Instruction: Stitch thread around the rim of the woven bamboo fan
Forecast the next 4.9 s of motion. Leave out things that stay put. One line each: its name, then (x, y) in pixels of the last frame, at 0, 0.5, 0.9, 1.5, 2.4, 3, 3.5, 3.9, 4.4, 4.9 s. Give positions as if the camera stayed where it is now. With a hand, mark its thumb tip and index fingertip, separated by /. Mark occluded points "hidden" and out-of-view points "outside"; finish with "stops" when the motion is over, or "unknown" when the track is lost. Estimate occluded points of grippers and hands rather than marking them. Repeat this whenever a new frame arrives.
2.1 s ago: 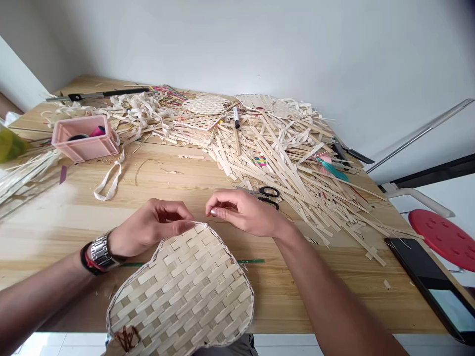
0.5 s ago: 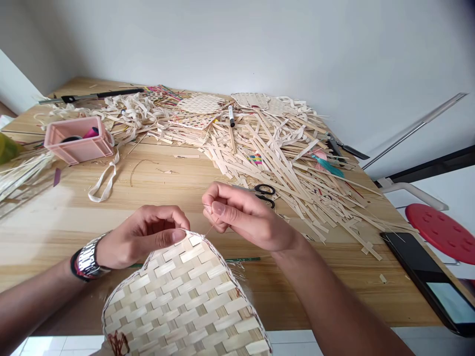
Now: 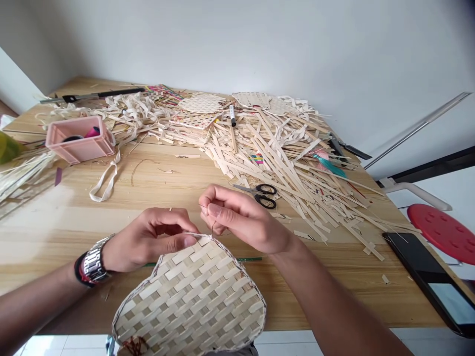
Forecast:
woven bamboo fan: (190, 302) (194, 302) (192, 302) (190, 280) (190, 280) (191, 279) (191, 283) (189, 285) (188, 287) (188, 290)
metal sewing needle: (201, 210) (205, 226) (203, 228) (207, 195) (211, 190) (211, 189) (206, 197) (203, 208) (200, 211) (197, 215)
thin brown thread: hidden hidden hidden (225, 215) (242, 228) (242, 229) (240, 230) hidden hidden hidden
left hand: (196, 239)/(199, 245) (191, 237)/(187, 247) (191, 233)/(185, 245) (185, 210)/(188, 217) (185, 212)/(187, 212) (187, 214)/(191, 208) (190, 221)/(192, 219) (186, 216)/(181, 223) (186, 219)/(181, 226) (187, 220)/(183, 230)
right hand: (208, 208)/(209, 216) (206, 221)/(210, 227) (205, 224)/(209, 230) (207, 192)/(209, 200) (211, 188)/(212, 194) (211, 189)/(213, 194) (206, 196)/(209, 201) (204, 206)/(206, 212) (199, 210)/(204, 216) (197, 215)/(201, 220)

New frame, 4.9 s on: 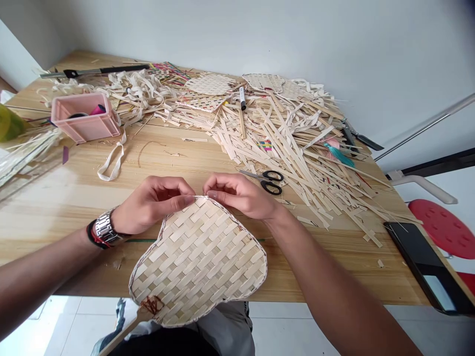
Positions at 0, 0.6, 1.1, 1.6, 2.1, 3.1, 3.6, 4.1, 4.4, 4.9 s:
woven bamboo fan: (197, 261) (197, 261) (199, 265) (198, 268) (199, 268) (191, 268) (186, 270) (187, 262) (187, 261) (189, 256)
metal sewing needle: (206, 195) (204, 194) (204, 198) hidden hidden (271, 143) (265, 153) (259, 163) (255, 168) (204, 192)
thin brown thread: hidden hidden hidden hidden hidden (234, 210) (241, 210) (249, 211) (254, 211) (271, 204)
left hand: (197, 198)/(192, 208) (195, 199)/(189, 209) (195, 201)/(189, 212) (197, 200)/(188, 211) (197, 200)/(189, 211) (199, 201)/(189, 210) (194, 200)/(183, 208) (196, 195)/(187, 201) (193, 192)/(184, 201) (192, 192)/(183, 205)
right hand: (206, 194)/(209, 200) (206, 196)/(207, 200) (204, 198)/(206, 203) (199, 199)/(204, 204) (199, 194)/(199, 199) (287, 124)/(284, 139) unknown

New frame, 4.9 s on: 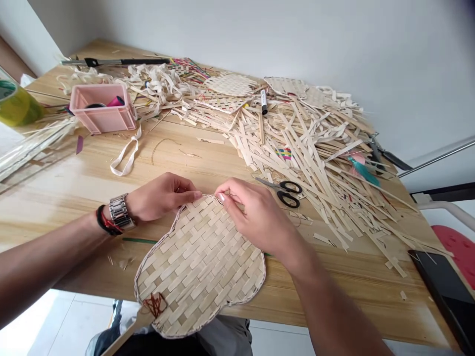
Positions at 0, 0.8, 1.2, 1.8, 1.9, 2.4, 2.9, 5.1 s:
woven bamboo fan: (199, 264) (200, 270) (199, 270) (203, 271) (204, 271) (205, 272) (203, 273) (197, 285)
metal sewing needle: (220, 197) (217, 200) (211, 199) (216, 198) (222, 190) (216, 199) (217, 198) (278, 189)
thin brown thread: (297, 220) (293, 222) (291, 223) (297, 223) (296, 222) (293, 219) (291, 221) (261, 213)
left hand: (207, 196)/(195, 208) (208, 199)/(200, 209) (207, 199)/(200, 208) (211, 202)/(204, 212) (212, 203)/(205, 212) (216, 206)/(214, 204) (215, 208)/(206, 213) (211, 210)/(202, 214)
right hand: (223, 194)/(218, 199) (223, 200)/(219, 209) (219, 199)/(213, 202) (220, 195)/(215, 195) (223, 190)/(227, 199) (214, 198)/(217, 213) (217, 192)/(221, 201) (281, 186)/(282, 191)

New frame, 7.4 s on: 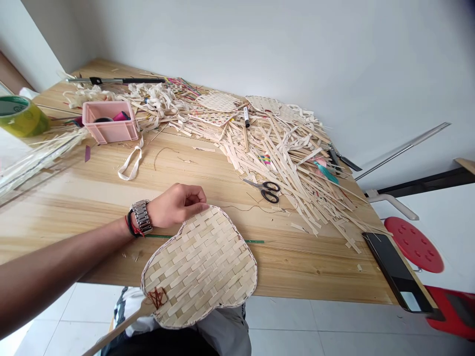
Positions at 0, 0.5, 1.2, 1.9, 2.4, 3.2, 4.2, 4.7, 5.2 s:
woven bamboo fan: (200, 268) (201, 270) (201, 271) (209, 262) (215, 252) (220, 255) (220, 252) (214, 253) (211, 255)
metal sewing needle: hidden hidden hidden (228, 188) (223, 205) (217, 201) (215, 199) (211, 200) (258, 178)
thin brown thread: hidden hidden (237, 208) (239, 206) (253, 207) (277, 207) (274, 207) (273, 208) (251, 206)
left hand: (211, 208)/(202, 211) (212, 208)/(204, 213) (212, 213)/(205, 212) (217, 211)/(213, 215) (217, 210)/(208, 215) (217, 206)/(209, 210) (215, 204)/(206, 208) (214, 202)/(204, 206) (214, 202)/(203, 206)

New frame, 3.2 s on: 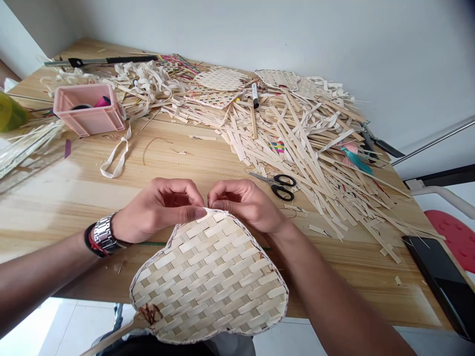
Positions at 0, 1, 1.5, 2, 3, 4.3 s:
woven bamboo fan: (209, 279) (210, 274) (204, 273) (202, 273) (186, 233) (198, 261)
metal sewing needle: (209, 205) (206, 201) (201, 203) (263, 175) hidden (255, 177)
thin brown thread: (291, 215) (286, 214) (284, 214) (252, 215) hidden (253, 192)
left hand: (208, 212)/(199, 217) (206, 208)/(196, 214) (206, 206)/(195, 209) (207, 205)/(194, 209) (183, 172)/(176, 176) (205, 194)/(197, 201)
right hand: (210, 208)/(213, 208) (211, 200)/(208, 204) (201, 208)/(200, 203) (261, 171)/(261, 182) unknown

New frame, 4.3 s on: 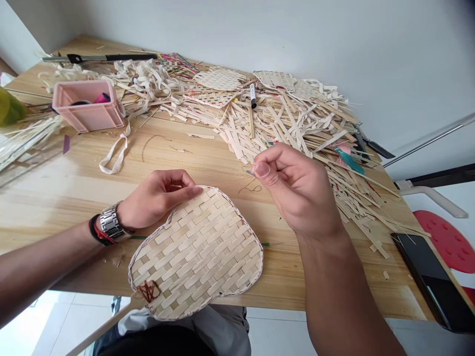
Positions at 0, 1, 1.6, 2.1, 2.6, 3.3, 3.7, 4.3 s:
woven bamboo fan: (196, 254) (196, 259) (195, 259) (195, 261) (193, 263) (195, 264) (195, 265) (195, 254)
metal sewing needle: (252, 173) (220, 191) (212, 192) (203, 195) (198, 199) (198, 196) (197, 196) (202, 187)
right hand: (253, 168)/(256, 177) (221, 188)/(207, 176) (217, 193)/(218, 198) (208, 193)/(213, 201) (201, 196)/(207, 208) (206, 191)/(209, 207) (203, 191)/(208, 207) (210, 186)/(201, 192)

